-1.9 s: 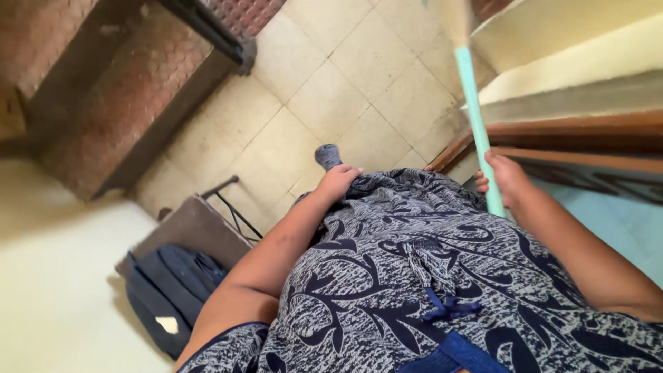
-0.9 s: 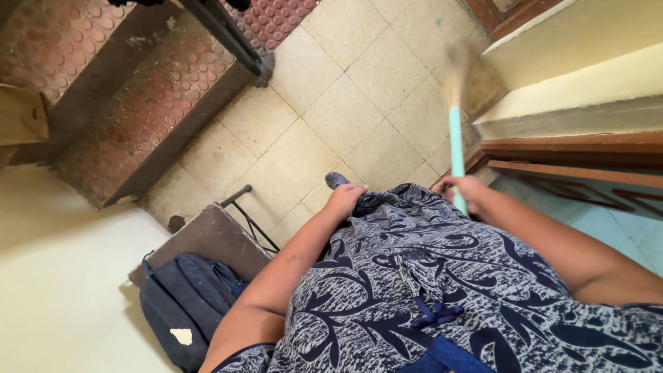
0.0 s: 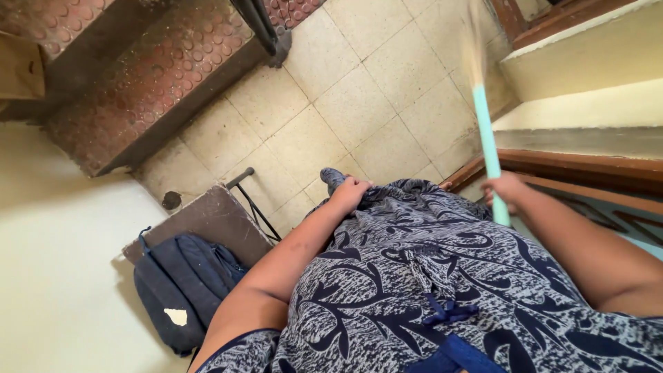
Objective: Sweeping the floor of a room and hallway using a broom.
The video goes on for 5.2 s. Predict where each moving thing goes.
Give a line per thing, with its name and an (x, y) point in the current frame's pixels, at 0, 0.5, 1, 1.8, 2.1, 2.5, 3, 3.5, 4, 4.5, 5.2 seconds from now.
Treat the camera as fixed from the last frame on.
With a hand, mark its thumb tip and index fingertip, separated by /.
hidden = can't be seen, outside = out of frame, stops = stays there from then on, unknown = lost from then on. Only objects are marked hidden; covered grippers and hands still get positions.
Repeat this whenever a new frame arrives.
grass broom with mint green handle: (482, 109) (355, 111) (489, 74) outside (560, 27) outside outside outside outside (466, 6) (414, 19)
left hand: (371, 183)/(363, 188) (361, 190)/(356, 193) (364, 180)/(361, 185) (443, 97)/(435, 109) (455, 82)/(445, 96) (455, 84)/(444, 98) (438, 98)/(429, 112) (445, 85)/(435, 100) (450, 80)/(438, 95) (451, 87)/(440, 103) (441, 95)/(431, 109)
right hand: (477, 185)/(482, 184) (377, 157)/(380, 157) (479, 161)/(486, 162) (574, 88)/(578, 87) (547, 87)/(543, 98) (518, 53)/(519, 51) outside (569, 9)/outside outside (468, 54)/(470, 53) (543, 43)/(533, 30)

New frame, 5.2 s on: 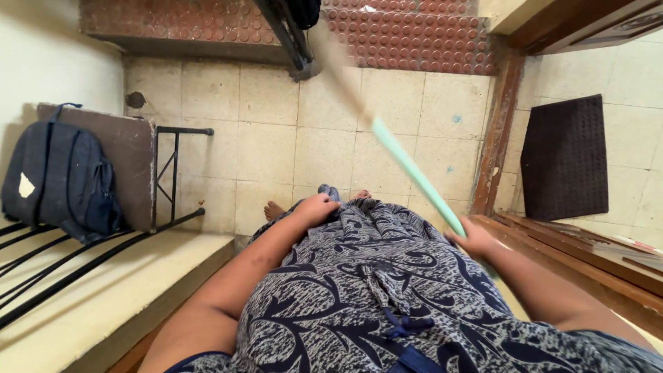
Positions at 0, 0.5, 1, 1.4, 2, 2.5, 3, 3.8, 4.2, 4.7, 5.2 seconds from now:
grass broom with mint green handle: (385, 137) (378, 183) (391, 85) (381, 119) (390, 105) (452, 126) (431, 65) (417, 121) (437, 101) (415, 131) (407, 177)
left hand: (339, 204)/(331, 207) (334, 192)/(329, 197) (330, 188)/(324, 193) (322, 165)/(319, 170) (338, 157)/(335, 162) (385, 178)/(379, 184) (386, 190)/(384, 193) (396, 190)/(393, 198) (404, 182)/(401, 188) (405, 184)/(400, 189) (395, 184)/(391, 187)
right hand: (446, 234)/(453, 219) (440, 197)/(448, 196) (418, 177)/(429, 183) (437, 163)/(446, 164) (462, 178)/(473, 176) (531, 147)/(540, 145) (490, 125)/(505, 126) (493, 166)/(504, 160) (508, 123)/(518, 118) (501, 175)/(506, 168) (501, 172)/(509, 165)

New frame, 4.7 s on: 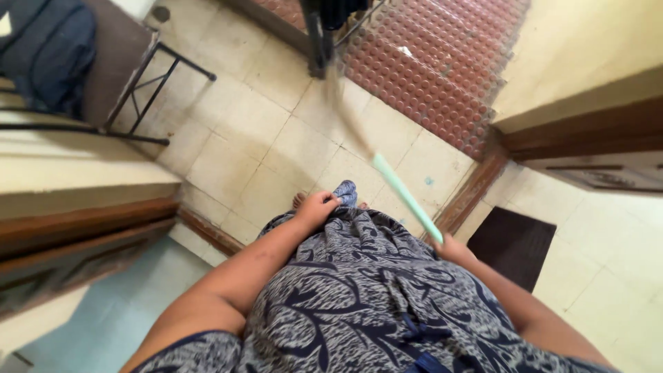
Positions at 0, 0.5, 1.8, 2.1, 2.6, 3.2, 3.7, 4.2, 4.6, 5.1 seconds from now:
grass broom with mint green handle: (383, 168) (351, 200) (159, 146) (139, 106) (157, 145) (152, 123) (187, 111) (234, 149) (247, 85) (169, 37)
left hand: (339, 200)/(334, 204) (332, 197)/(330, 198) (162, 210)/(168, 214) (137, 190)/(144, 197) (123, 186)/(127, 194) (122, 201)/(124, 208) (163, 171)/(165, 177) (198, 153)/(199, 159) (198, 139)/(201, 144) (164, 96)/(169, 104)
right hand: (432, 241)/(440, 238) (426, 234)/(437, 233) (209, 180)/(215, 159) (187, 133)/(195, 128) (196, 179)/(204, 170) (169, 183)/(184, 174) (219, 169)/(230, 158) (286, 172)/(290, 163) (285, 155)/(298, 142) (236, 72)/(236, 57)

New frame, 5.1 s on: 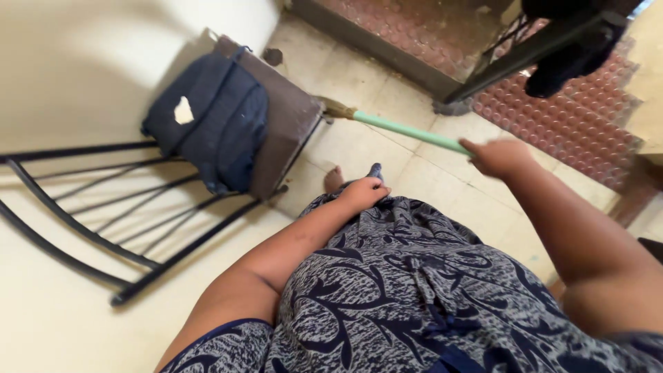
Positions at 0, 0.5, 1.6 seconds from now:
grass broom with mint green handle: (375, 121) (335, 91) (332, 75)
left hand: (390, 192)/(383, 194) (335, 170)/(331, 175) (333, 169)/(328, 174)
right hand: (471, 163)/(461, 144) (384, 143)/(390, 129) (374, 155)/(383, 142)

